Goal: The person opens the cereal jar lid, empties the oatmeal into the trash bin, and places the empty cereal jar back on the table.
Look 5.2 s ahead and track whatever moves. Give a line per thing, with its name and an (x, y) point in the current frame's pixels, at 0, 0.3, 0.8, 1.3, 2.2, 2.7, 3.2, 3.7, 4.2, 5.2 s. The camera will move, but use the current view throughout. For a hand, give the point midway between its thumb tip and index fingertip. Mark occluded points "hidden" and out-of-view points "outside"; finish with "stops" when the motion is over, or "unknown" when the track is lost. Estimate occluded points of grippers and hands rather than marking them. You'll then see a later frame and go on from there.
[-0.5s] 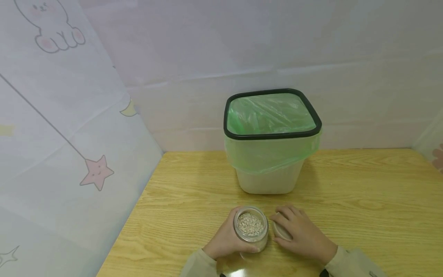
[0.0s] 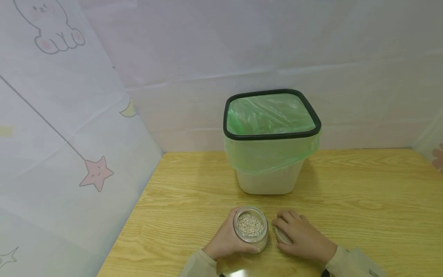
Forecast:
clear jar of oatmeal: (251, 230) (251, 230) (251, 231) (251, 232) (238, 221) (237, 220) (234, 215) (234, 211) (232, 209) (231, 207)
left hand: (259, 230) (259, 229) (259, 231) (259, 229) (246, 217) (245, 215) (242, 211) (242, 205) (241, 203) (240, 200)
right hand: (279, 236) (278, 239) (277, 241) (281, 230) (289, 200) (290, 197) (291, 193) (293, 183) (302, 167) (318, 118)

